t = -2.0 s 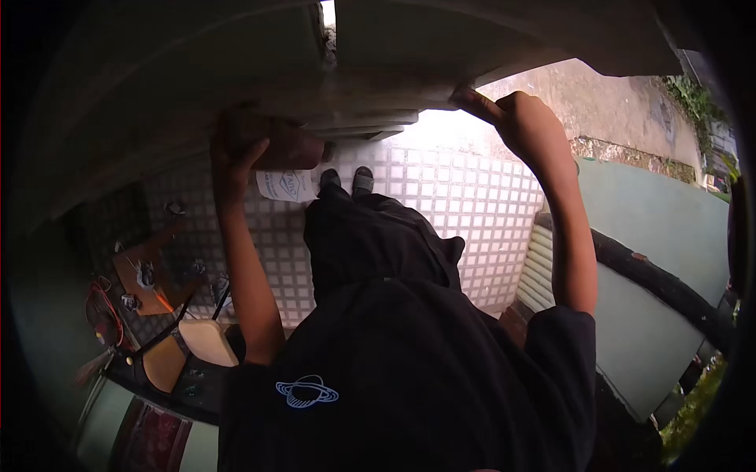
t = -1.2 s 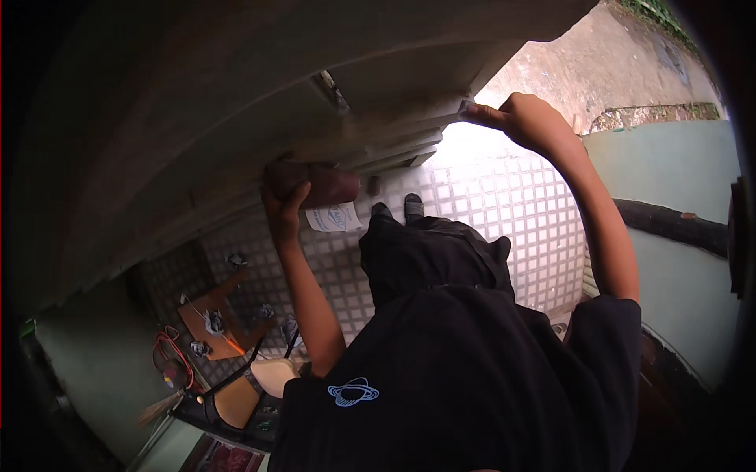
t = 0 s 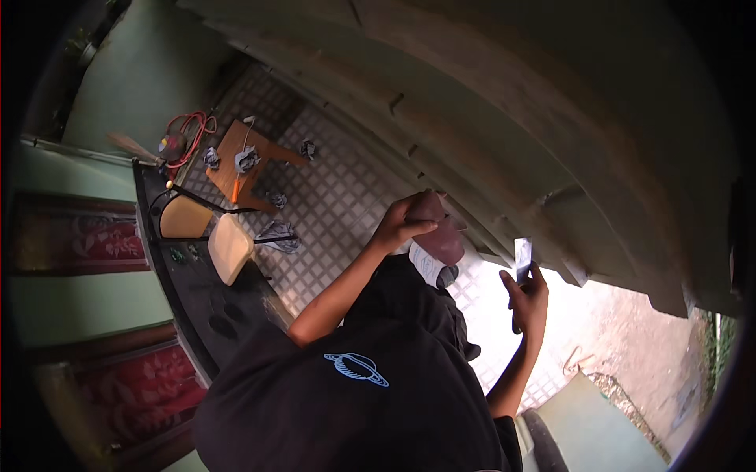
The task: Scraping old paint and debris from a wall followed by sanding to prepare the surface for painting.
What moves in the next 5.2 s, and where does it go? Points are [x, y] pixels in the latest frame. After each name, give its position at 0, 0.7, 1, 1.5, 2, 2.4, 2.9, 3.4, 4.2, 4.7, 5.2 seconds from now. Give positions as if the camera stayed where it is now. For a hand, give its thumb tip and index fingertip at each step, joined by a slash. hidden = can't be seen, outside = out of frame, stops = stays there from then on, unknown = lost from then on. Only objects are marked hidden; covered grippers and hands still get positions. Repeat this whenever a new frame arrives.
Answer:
folded reddish-brown sandpaper: [435, 231] [330, 221] [304, 215] [295, 192] [273, 146] [264, 113] [266, 72] [277, 64] stops
metal paint scraper: [521, 274] [409, 192] [376, 168] [350, 148] [315, 94] [312, 76] [299, 68] [301, 72] [300, 67] [297, 71] [296, 74]
left hand: [433, 226]/[439, 194] [322, 218]/[317, 199] [295, 214]/[291, 201] [283, 191]/[281, 185] [261, 150]/[262, 149] [251, 116]/[256, 117] [255, 69]/[261, 70] [269, 60]/[275, 59] stops
right hand: [506, 270]/[516, 267] [406, 205]/[406, 169] [372, 180]/[370, 153] [344, 161]/[340, 129] [312, 107]/[309, 82] [305, 86]/[310, 66] [292, 73]/[306, 59] [293, 73]/[310, 65] stops

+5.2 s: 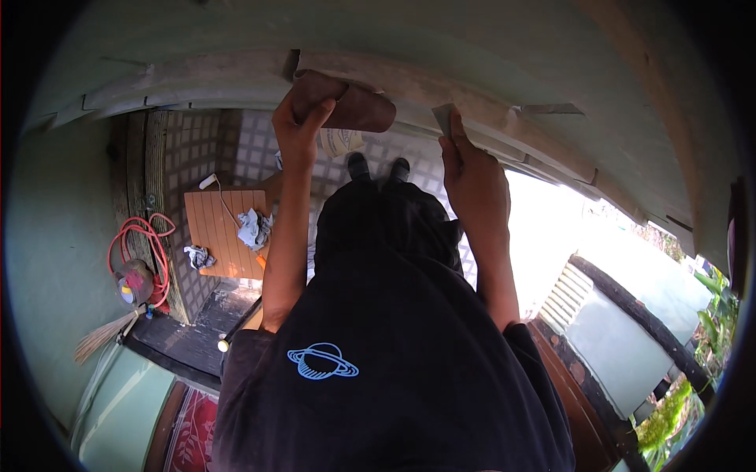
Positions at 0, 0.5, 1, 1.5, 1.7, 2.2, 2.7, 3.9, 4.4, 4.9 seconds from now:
metal paint scraper: [450, 135] [450, 122] [452, 126] [452, 133] [448, 119] [449, 113] [443, 129] [445, 129] [443, 118] [445, 134]
right hand: [444, 138]/[453, 112] [445, 132]/[452, 110] [445, 130]/[455, 104] [447, 134]/[456, 110] [444, 128]/[455, 104] [442, 124]/[456, 98] [438, 133]/[449, 106] [438, 134]/[453, 106] [437, 124]/[451, 98] [439, 141]/[450, 113]

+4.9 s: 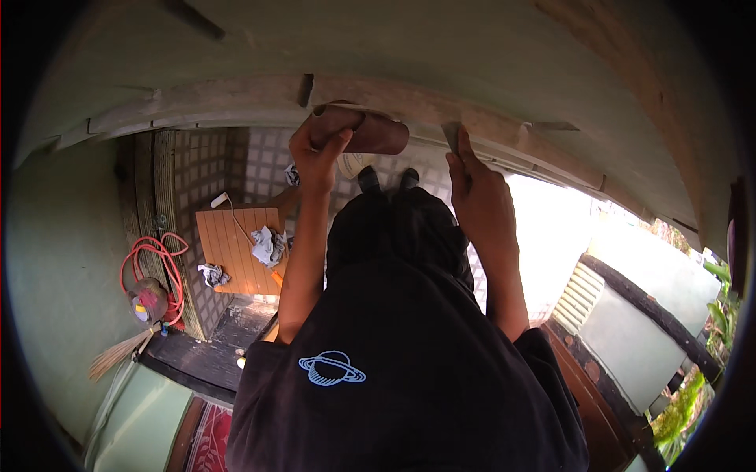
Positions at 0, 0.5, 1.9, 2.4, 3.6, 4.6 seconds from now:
metal paint scraper: [457, 152] [452, 143] [447, 134] [454, 151] [452, 140] [451, 146]
right hand: [452, 159]/[461, 130] [448, 149]/[458, 123] [446, 143]/[455, 115] [448, 156]/[458, 129] [446, 143]/[455, 114] [447, 149]/[456, 122]

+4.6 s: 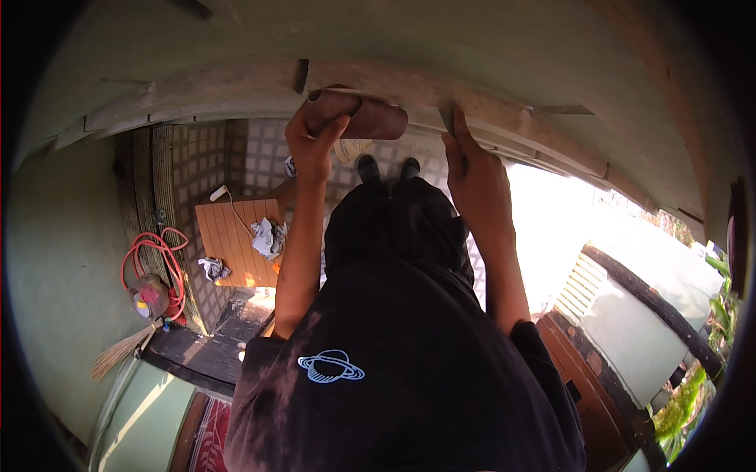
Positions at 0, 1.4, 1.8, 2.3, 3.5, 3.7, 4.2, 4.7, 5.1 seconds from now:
metal paint scraper: [452, 132] [448, 117] [449, 117] [450, 136] [448, 117] [453, 134] [450, 112] [452, 137] [456, 133]

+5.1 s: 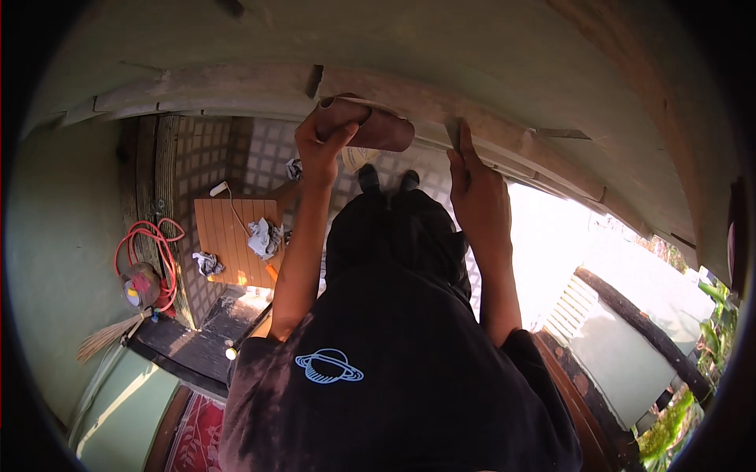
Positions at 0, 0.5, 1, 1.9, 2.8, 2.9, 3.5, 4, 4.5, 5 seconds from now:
folded reddish-brown sandpaper: [365, 125] [364, 126] [365, 125] [374, 164] [466, 190] [465, 185] [444, 189] [343, 132] stops
metal paint scraper: [458, 150] [453, 132] [454, 151] [492, 164] [483, 138] [485, 142] [486, 147] [489, 149] [483, 134] [490, 139]
left hand: [351, 125]/[344, 111] [348, 127]/[342, 109] [348, 125]/[342, 111] [354, 156]/[343, 135] [466, 190]/[480, 145] [464, 190]/[478, 146] [443, 185]/[454, 146] [332, 118]/[323, 90] stops
right hand: [451, 150]/[464, 118] [449, 147]/[460, 113] [443, 154]/[456, 122] [482, 180]/[486, 135] [503, 170]/[486, 134] [505, 174]/[484, 137] [505, 179]/[489, 137] [495, 170]/[487, 140] [497, 159]/[485, 127] [504, 162]/[490, 131]

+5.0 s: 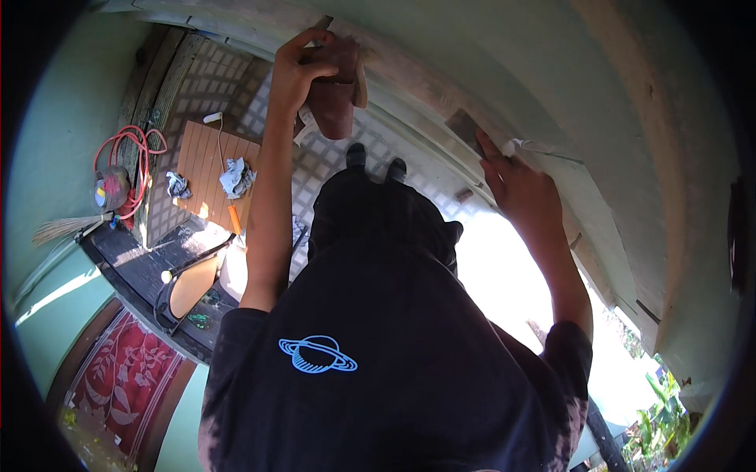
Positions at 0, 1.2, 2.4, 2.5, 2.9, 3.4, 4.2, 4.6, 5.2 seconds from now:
metal paint scraper: [475, 140] [479, 137] [463, 129] [471, 139] [470, 140] [459, 129] [461, 132] [462, 138] [452, 128]
right hand: [482, 168]/[478, 133] [483, 161]/[479, 127] [461, 151]/[458, 112] [467, 154]/[462, 117] [464, 158]/[461, 119] [459, 148]/[454, 111] [462, 152]/[455, 116] [462, 156]/[455, 119] [450, 146]/[448, 111]

